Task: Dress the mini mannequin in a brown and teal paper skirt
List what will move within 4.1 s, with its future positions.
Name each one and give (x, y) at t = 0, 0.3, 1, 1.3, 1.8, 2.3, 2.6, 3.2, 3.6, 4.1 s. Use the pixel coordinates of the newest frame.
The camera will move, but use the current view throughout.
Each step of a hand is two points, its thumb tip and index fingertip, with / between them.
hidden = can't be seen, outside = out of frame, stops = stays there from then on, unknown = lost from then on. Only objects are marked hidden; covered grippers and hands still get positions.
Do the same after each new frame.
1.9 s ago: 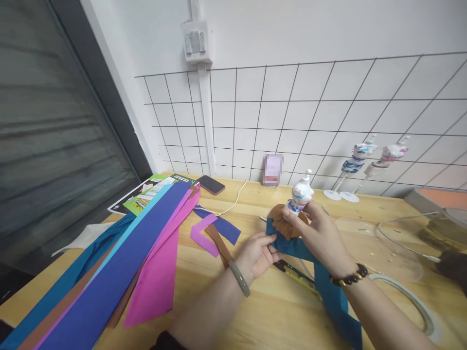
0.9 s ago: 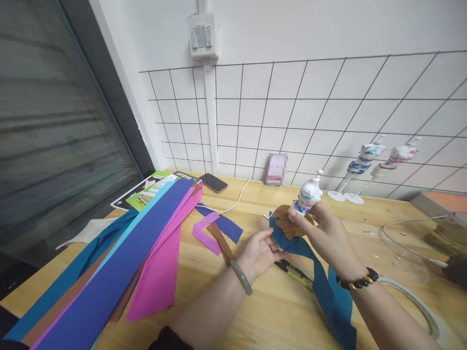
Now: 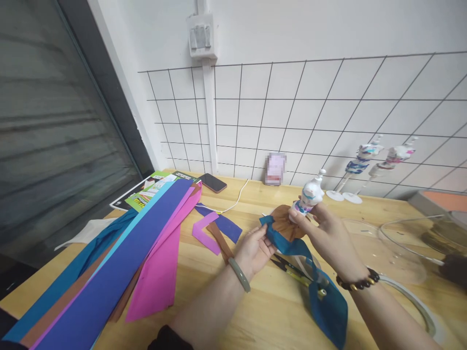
teal paper strip: (312, 267) (316, 265) (309, 276) (307, 276) (303, 277) (303, 284) (301, 282) (302, 282) (303, 284) (298, 281)
white tape backing strip: hidden hidden hidden hidden hidden (331, 266) (330, 266) (340, 263) (356, 255) (357, 251)
left hand: (266, 224)/(272, 222) (267, 226)/(273, 225) (290, 246)/(290, 241) (288, 244)/(289, 236) (284, 237)/(285, 237) (282, 237)/(284, 235) (283, 239)/(284, 235) (285, 240)/(287, 236) (282, 238)/(285, 233) (284, 238)/(286, 232)
right hand: (294, 212)/(294, 208) (293, 211)/(294, 207) (288, 210)/(293, 207) (290, 208)/(290, 207) (312, 259)/(301, 257) (331, 272)/(323, 281) (329, 273)/(323, 284) (343, 275)/(334, 276) (374, 267)/(368, 267) (319, 274)/(307, 266)

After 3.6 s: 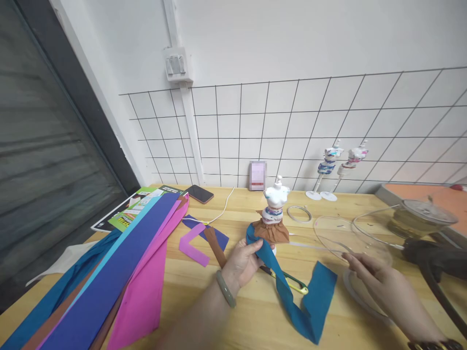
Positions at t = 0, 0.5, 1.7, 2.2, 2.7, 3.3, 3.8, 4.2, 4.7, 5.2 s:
teal paper strip: (282, 285) (277, 282) (284, 257) (284, 256) (281, 258) (278, 261) (289, 275) (284, 277) (278, 276) (281, 287)
white tape backing strip: (328, 250) (315, 246) (315, 246) (315, 246) (315, 246) (315, 246) (315, 246) (315, 246) (272, 253) (296, 249)
left hand: (262, 242)/(265, 237) (264, 241)/(265, 236) (268, 245)/(267, 233) (268, 247)/(267, 231) (274, 250)/(274, 234) (268, 242)/(269, 237) (270, 245)/(270, 233) stops
right hand: (346, 259)/(344, 260) (293, 272)/(285, 267) (284, 252)/(279, 250) (280, 248)/(279, 251) (277, 251)/(277, 255) (276, 255)/(280, 269) unknown

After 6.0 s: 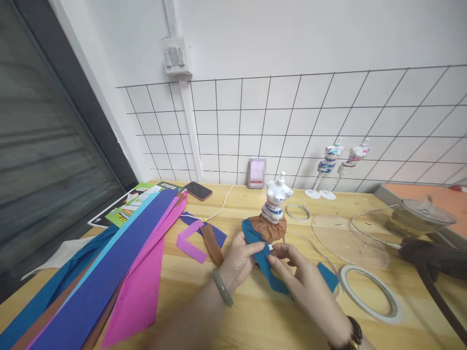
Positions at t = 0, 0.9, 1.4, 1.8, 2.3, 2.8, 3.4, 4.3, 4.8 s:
teal paper strip: (271, 276) (271, 274) (281, 266) (275, 274) (279, 269) (279, 267) (280, 262) (284, 262) (285, 262)
left hand: (267, 243)/(264, 230) (262, 240)/(262, 232) (258, 237)/(262, 231) (263, 243)/(261, 231) (265, 245)/(263, 232) (264, 242)/(263, 232) (262, 240)/(260, 229) (257, 243)/(256, 233) (256, 243)/(257, 231)
right hand: (274, 261)/(271, 253) (272, 266)/(264, 255) (279, 253)/(276, 252) (275, 260)/(270, 258) (277, 254)/(273, 252) (277, 250)/(275, 251) (278, 246)/(279, 249) (268, 211)/(269, 210) (271, 209)/(278, 213)

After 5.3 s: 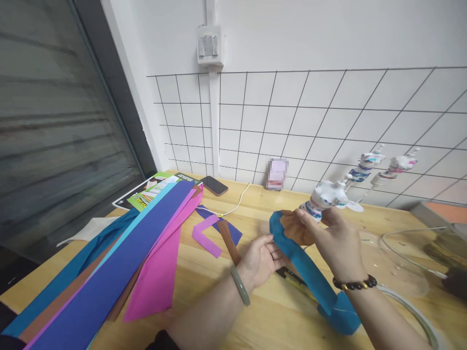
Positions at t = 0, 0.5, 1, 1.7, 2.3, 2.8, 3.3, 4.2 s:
mini white mannequin with brown paper skirt: (312, 211) (307, 213) (303, 214) (297, 214) stops
teal paper strip: (307, 269) (299, 275) (296, 274) (298, 285) (296, 287) (300, 284) (301, 280) (300, 272)
white tape backing strip: hidden hidden (326, 298) (331, 273) (321, 262) hidden hidden hidden
left hand: (273, 238)/(280, 237) (280, 240)/(285, 233) (278, 235)/(283, 229) (274, 231)/(278, 225) stops
right hand: (300, 213)/(311, 218) (293, 215)/(304, 215) (303, 258)/(295, 259) (338, 283)/(345, 304) (305, 285)/(301, 267) (298, 265)/(292, 264) (300, 262)/(297, 266) (296, 250)/(293, 255)

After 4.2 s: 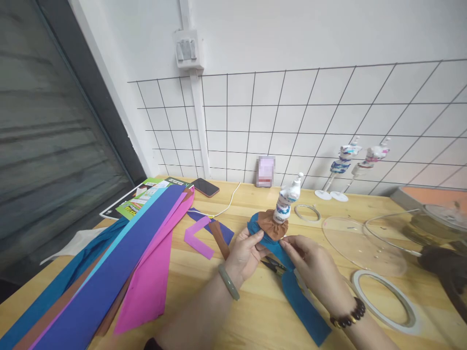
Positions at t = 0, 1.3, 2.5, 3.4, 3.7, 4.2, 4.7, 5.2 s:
teal paper strip: (287, 264) (288, 254) (267, 251) (262, 266) (263, 268) stops
white tape backing strip: hidden (302, 307) (302, 307) (302, 307) (302, 307) (304, 264) (337, 270) (357, 304)
right hand: (283, 243)/(280, 249) (277, 217)/(277, 201) (275, 217)/(279, 212) (291, 218)/(295, 197) (291, 264)/(293, 255) (309, 278)/(303, 288) (352, 289)/(351, 297) (394, 301)/(398, 297)

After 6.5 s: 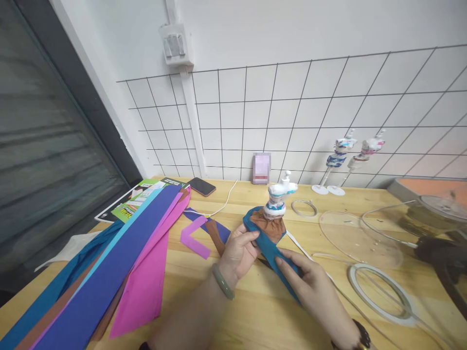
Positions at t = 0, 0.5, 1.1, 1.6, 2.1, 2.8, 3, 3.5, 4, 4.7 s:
left hand: (261, 232)/(262, 219) (260, 232)/(262, 222) (262, 233)/(263, 218) (261, 234)/(260, 218) (251, 225)/(260, 225) (274, 246)/(271, 229) (271, 242)/(267, 226) (270, 240)/(268, 226) (257, 232)/(259, 226) (250, 225)/(255, 233)
right hand: (277, 262)/(268, 250) (283, 253)/(274, 250) (281, 251)/(275, 239) (282, 247)/(276, 244) (281, 243)/(276, 242) (280, 242)/(279, 239) (279, 243)/(275, 236) (281, 245)/(279, 243) (282, 244)/(282, 241) (266, 214)/(272, 208)

